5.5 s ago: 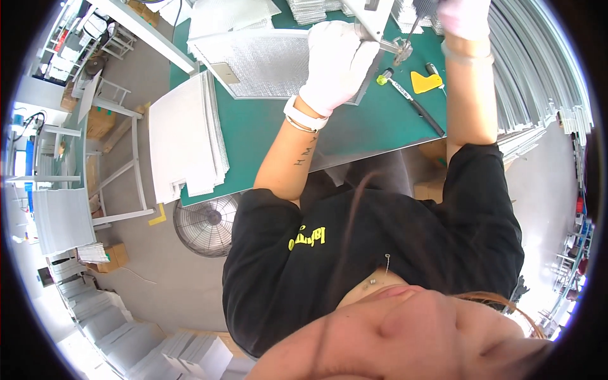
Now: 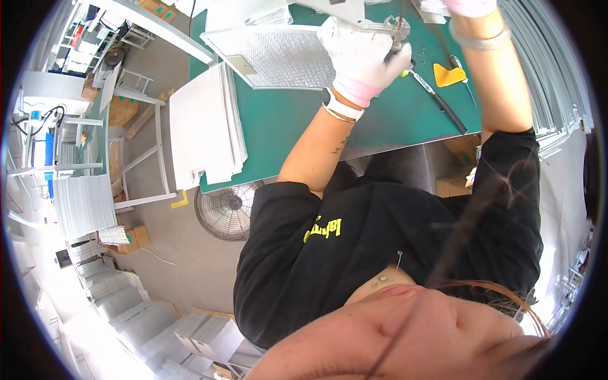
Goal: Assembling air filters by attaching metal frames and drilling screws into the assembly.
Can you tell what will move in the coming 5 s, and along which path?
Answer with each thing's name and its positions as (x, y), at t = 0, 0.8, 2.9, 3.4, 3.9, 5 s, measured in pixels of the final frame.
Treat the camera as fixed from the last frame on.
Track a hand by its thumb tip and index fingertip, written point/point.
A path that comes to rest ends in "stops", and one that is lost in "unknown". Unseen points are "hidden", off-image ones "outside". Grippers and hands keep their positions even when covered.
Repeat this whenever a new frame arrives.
metal-framed mesh air filter: (285, 57) (285, 73) (356, 156) (400, 179) (401, 179) (377, 169)
power screwdriver with grey feeder bracket: (397, 11) (377, 1) (441, 46) (435, 85) (414, 98) hidden
left hand: (400, 48)/(391, 42) (401, 49)/(390, 45) (332, 114)/(325, 112) (390, 167)/(376, 164) (383, 174)/(383, 153) (369, 143)/(356, 135)

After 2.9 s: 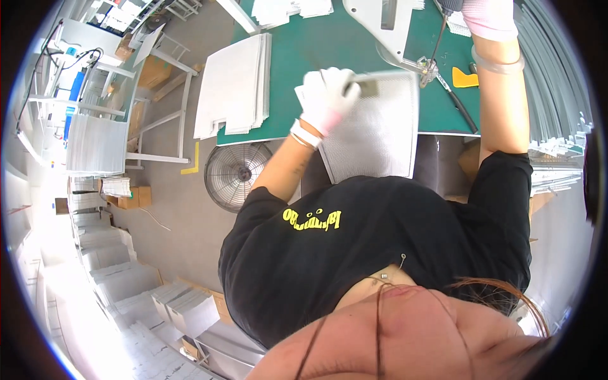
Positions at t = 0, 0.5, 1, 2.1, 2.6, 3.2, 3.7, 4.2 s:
metal-framed mesh air filter: (371, 128) (409, 149) (410, 150) (388, 138) (345, 88) (344, 80) (353, 76) (356, 76)
power screwdriver with grey feeder bracket: (439, 11) (442, 46) (426, 65) hidden hidden hidden hidden hidden
mallet with yellow-green tip: (453, 97) (453, 97) (453, 97) (453, 97) (453, 97) (453, 97) (453, 97) (423, 98)
left hand: (354, 85)/(349, 82) (400, 137)/(387, 130) (393, 144)/(395, 122) (383, 112)/(373, 102) (296, 1)/(282, 3) outside (305, 36)/(297, 26) (366, 115)/(367, 91)

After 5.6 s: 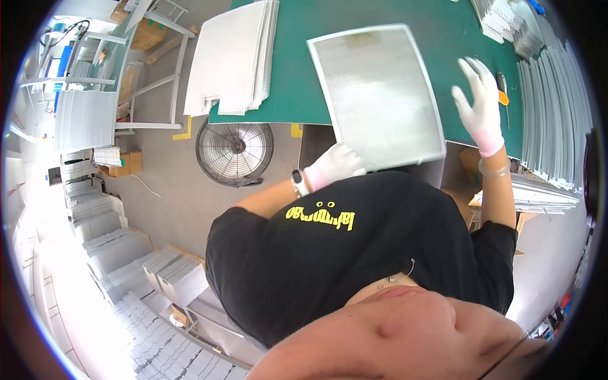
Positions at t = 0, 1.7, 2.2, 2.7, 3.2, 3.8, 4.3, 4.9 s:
notched metal mesh sheet: (226, 59) (226, 59) (226, 59) (225, 48) (178, 40) (306, 63) (336, 56) (373, 58)
notched metal mesh sheet: hidden outside outside outside outside outside outside (375, 9)
left hand: (361, 168)/(356, 166) (249, 96)/(226, 82) (257, 100)/(222, 91) (241, 91)/(210, 90) (168, 101)/(169, 96) (330, 140)/(312, 116) (364, 92)/(359, 63) (349, 84)/(320, 56)

